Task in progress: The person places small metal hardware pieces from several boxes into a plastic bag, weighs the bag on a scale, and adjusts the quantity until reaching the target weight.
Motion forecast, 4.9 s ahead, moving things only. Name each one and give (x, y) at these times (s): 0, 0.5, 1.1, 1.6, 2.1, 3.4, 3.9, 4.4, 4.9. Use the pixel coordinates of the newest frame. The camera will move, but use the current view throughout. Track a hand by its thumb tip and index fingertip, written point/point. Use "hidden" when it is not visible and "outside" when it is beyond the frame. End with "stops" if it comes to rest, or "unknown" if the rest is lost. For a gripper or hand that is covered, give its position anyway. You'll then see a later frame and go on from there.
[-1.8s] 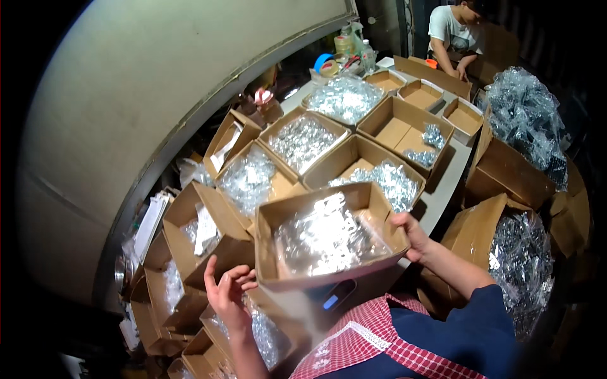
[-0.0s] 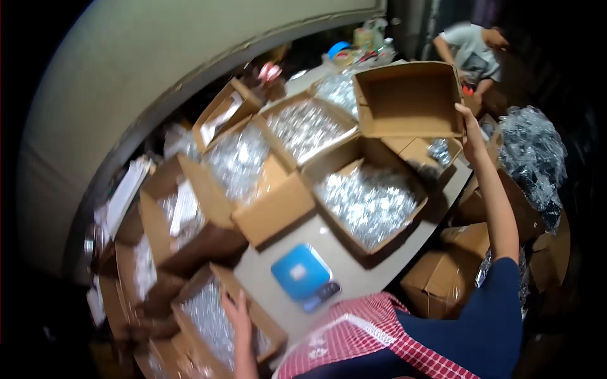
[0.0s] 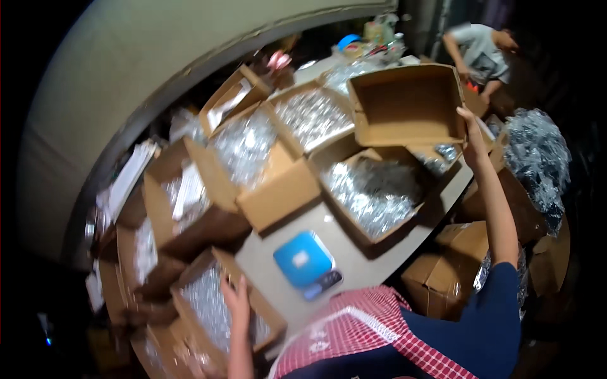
small open cardboard tray: (408, 106) (298, 248) stops
bunch of small clear hardware packets: hidden hidden (137, 266) (115, 255) (169, 225) (178, 197) (302, 263) (310, 259) (310, 259)
bunch of small clear packets of silver fittings: hidden hidden hidden hidden hidden hidden hidden (239, 153) (276, 161)
left hand: (243, 280)/(227, 273) (117, 285)/(113, 282) (135, 267)/(133, 258) (112, 258)/(114, 256) (170, 227)/(166, 230) (183, 193)/(184, 189) (299, 246)/(295, 251) (243, 161)/(243, 158) (265, 151)/(271, 148)
right hand: (462, 107)/(451, 107) (342, 218)/(340, 213) (405, 194)/(410, 190) (408, 195)/(411, 193) (398, 197)/(401, 193) (377, 211)/(375, 211) (371, 220)/(370, 214) (388, 148)/(381, 142) (328, 109)/(329, 105)

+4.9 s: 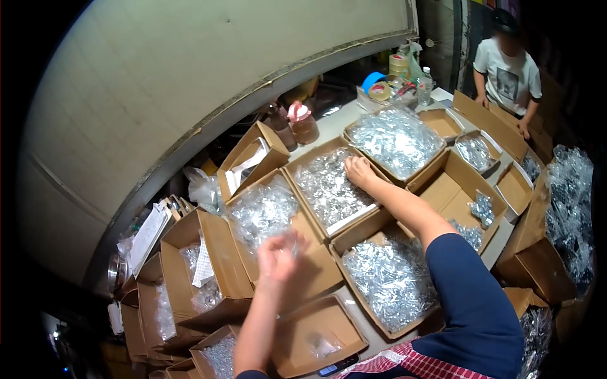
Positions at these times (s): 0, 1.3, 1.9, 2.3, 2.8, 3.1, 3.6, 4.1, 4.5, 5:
bunch of small clear packets of silver fittings: (293, 247) (331, 277) (322, 302) (322, 334) (314, 336) (314, 336) hidden hidden hidden hidden
bunch of small packets of bluish screws: hidden hidden hidden (474, 198) (399, 256) (399, 275) (305, 332) stops
bunch of clear packets of wooden dowels and screws: hidden hidden hidden hidden hidden hidden (232, 329) (186, 359) (217, 373) outside
left hand: (280, 238)/(286, 235) (326, 266)/(332, 259) (325, 299)/(326, 291) (321, 341)/(317, 323) (292, 347)/(290, 333) (227, 364)/(224, 352) (237, 331)/(232, 328) (176, 357)/(175, 354) (210, 375)/(212, 373) outside
right hand: (353, 169)/(354, 163) (394, 148)/(396, 149) (463, 188)/(463, 179) (468, 197)/(472, 199) (391, 267)/(393, 261) (375, 274)/(378, 279) (343, 298)/(340, 291) (430, 263)/(428, 252) (423, 247)/(422, 239) (414, 246)/(414, 239)

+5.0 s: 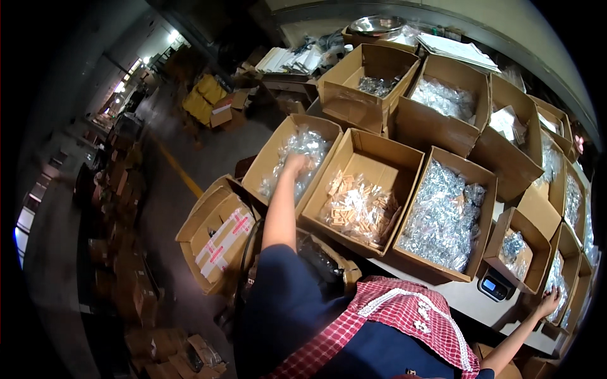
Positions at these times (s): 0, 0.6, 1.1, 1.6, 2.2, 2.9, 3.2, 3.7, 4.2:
bunch of clear packets of wooden dowels and screws: (303, 159) (451, 171) (525, 257) (525, 257) (525, 257) (525, 257) (525, 257) hidden hidden
large clear bag of metal hinges: hidden hidden hidden outside hidden hidden (560, 321) (540, 273) hidden
large clear bag of metal brackets: hidden hidden hidden hidden (262, 315) (258, 286) (255, 268) (463, 241) (542, 262)
left hand: (306, 149)/(307, 155) (464, 144)/(454, 168) (521, 247)/(534, 235) (435, 262)/(438, 242) (279, 316)/(267, 312) (269, 291)/(259, 291) (244, 251)/(238, 254) (471, 187)/(455, 208) (543, 226)/(540, 230)

